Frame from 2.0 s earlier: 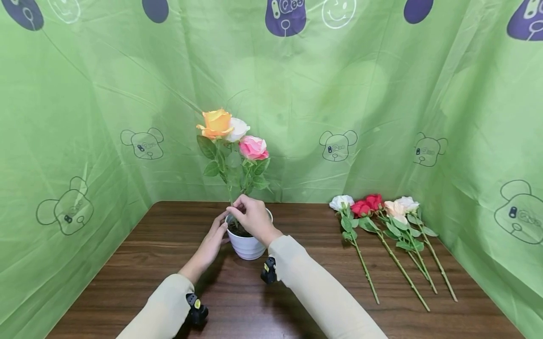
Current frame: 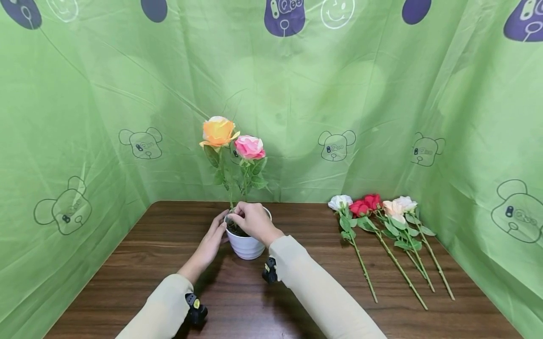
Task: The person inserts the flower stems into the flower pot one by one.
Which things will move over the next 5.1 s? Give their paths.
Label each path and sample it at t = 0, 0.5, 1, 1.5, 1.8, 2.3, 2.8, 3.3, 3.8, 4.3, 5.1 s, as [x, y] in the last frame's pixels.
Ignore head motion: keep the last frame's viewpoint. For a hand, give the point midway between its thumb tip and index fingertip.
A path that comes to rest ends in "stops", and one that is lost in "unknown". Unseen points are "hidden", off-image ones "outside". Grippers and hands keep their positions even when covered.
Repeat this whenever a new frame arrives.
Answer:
right hand: [230, 218] [228, 218] [228, 216] [234, 214] [247, 214] [280, 214] [318, 224] [348, 243] [356, 256] [358, 258] [357, 249]

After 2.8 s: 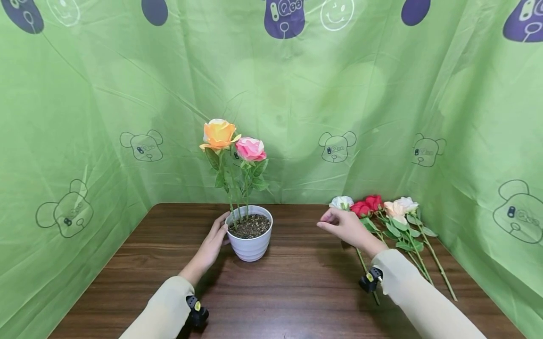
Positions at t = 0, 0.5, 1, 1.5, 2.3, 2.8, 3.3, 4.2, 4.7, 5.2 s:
white rose: [342, 203] [342, 203] [355, 246] [355, 245] [355, 237] [353, 218] [339, 198] [300, 162] [275, 149] [269, 151]
right hand: [319, 226] [350, 244] [358, 257] [359, 259] [359, 250] [355, 235] [337, 222] [295, 194] [272, 183] [263, 184]

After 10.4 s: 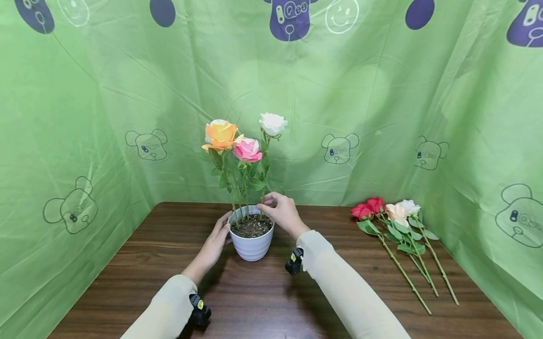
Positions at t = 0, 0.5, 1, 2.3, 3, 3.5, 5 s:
right hand: [258, 205] [259, 206] [259, 204] [287, 212] [332, 229] [367, 240] [397, 267]

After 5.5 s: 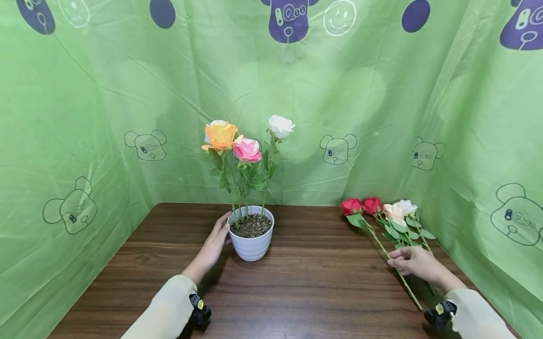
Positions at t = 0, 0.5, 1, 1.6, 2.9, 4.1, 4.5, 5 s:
red rose: [383, 249] [381, 235] [370, 220] [354, 203] [287, 153] [250, 163] [250, 165] [246, 168]
right hand: [391, 262] [383, 251] [369, 241] [351, 228] [279, 190] [247, 191] [244, 194] [241, 202]

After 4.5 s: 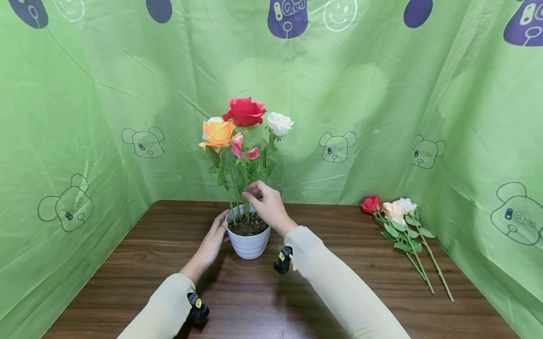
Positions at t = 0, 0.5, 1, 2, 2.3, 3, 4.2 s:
red rose: [246, 164] [242, 167] [243, 171] [246, 175] stops
right hand: [242, 193] [239, 200] [241, 204] [244, 211] stops

